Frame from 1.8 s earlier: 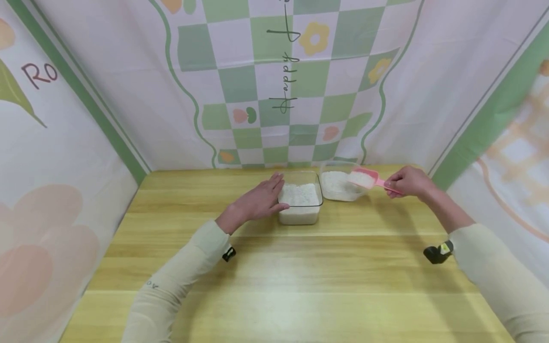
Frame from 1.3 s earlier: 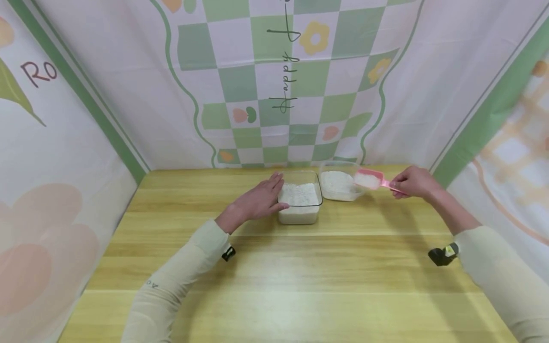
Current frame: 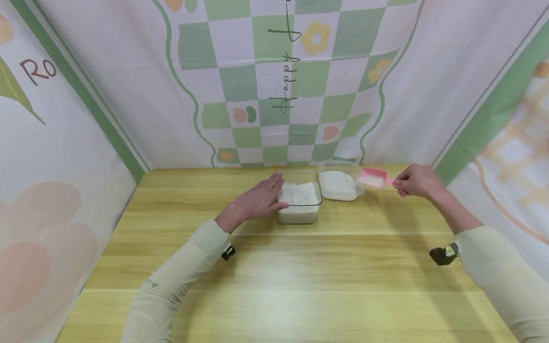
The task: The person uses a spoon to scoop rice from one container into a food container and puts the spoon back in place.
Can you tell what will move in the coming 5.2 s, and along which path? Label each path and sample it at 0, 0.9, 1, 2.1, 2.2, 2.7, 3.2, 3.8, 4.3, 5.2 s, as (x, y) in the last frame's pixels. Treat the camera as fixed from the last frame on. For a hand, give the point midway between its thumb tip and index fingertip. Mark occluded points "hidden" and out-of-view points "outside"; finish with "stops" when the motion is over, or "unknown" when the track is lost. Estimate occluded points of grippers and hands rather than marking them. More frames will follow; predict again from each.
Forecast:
pink plastic scoop: (375, 178) (372, 173) (372, 172) (365, 169) (364, 169) (361, 169) (352, 169) (316, 175) (298, 179) (303, 194)
right hand: (406, 185) (402, 179) (402, 178) (393, 173) (392, 173) (391, 174) (383, 172) (351, 175) (324, 180) (331, 193)

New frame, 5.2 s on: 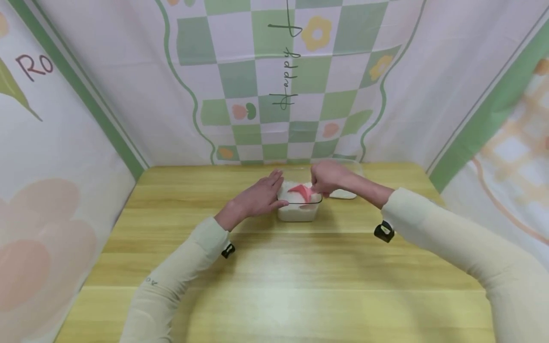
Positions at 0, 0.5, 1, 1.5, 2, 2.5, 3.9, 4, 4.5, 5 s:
pink plastic scoop: (303, 192) (299, 194) (301, 191) (308, 188) (314, 182) (330, 175) (364, 180) (365, 180) (368, 179) (363, 179)
right hand: (331, 191) (322, 196) (334, 193) (340, 194) (348, 191) (364, 188) (396, 185) (396, 185) (400, 184) (395, 182)

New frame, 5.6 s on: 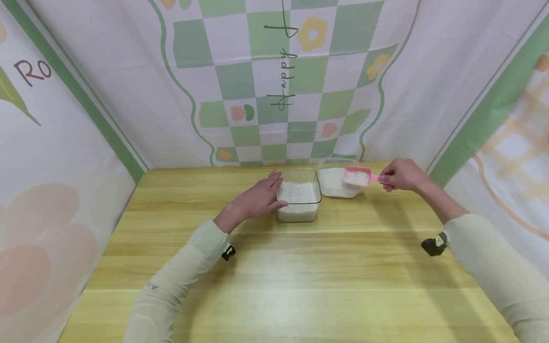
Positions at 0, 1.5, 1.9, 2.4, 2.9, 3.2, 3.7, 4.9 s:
pink plastic scoop: (359, 177) (349, 175) (347, 171) (347, 168) (350, 161) (338, 166) (312, 181) (298, 196)
right hand: (391, 181) (378, 177) (375, 174) (374, 171) (381, 168) (371, 171) (344, 181) (325, 191)

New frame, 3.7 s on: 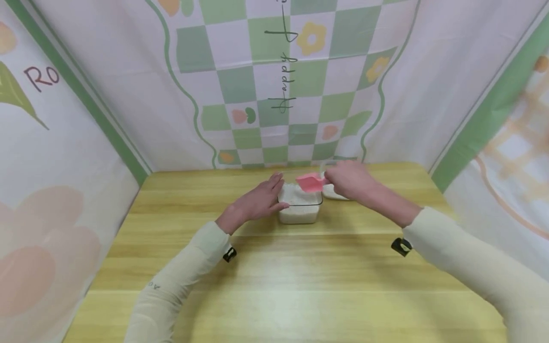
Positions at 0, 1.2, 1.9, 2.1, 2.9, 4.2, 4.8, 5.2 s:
pink plastic scoop: (312, 183) (299, 197) (298, 194) (300, 194) (308, 187) (349, 172) stops
right hand: (345, 183) (325, 193) (327, 196) (330, 196) (341, 193) (381, 181) (381, 179) (381, 176)

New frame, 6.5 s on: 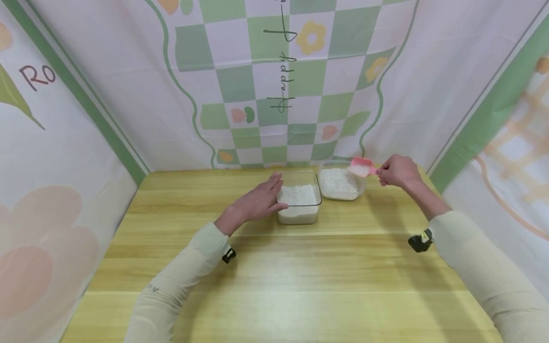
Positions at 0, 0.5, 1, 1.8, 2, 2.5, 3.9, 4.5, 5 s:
pink plastic scoop: (363, 168) (364, 169) (362, 172) (362, 172) (356, 168) (319, 173) (294, 194) (298, 193) (304, 188)
right hand: (390, 175) (390, 176) (388, 178) (392, 178) (387, 174) (355, 178) (321, 195) (328, 195) (338, 191)

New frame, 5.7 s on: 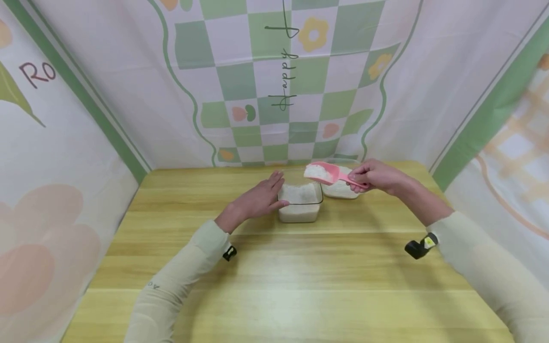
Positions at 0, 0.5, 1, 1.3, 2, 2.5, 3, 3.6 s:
pink plastic scoop: (325, 173) (350, 170) (366, 174) (368, 176) (373, 177) (376, 176) (378, 173) (374, 176)
right hand: (360, 181) (383, 181) (400, 182) (401, 182) (406, 182) (411, 179) (410, 178) (406, 180)

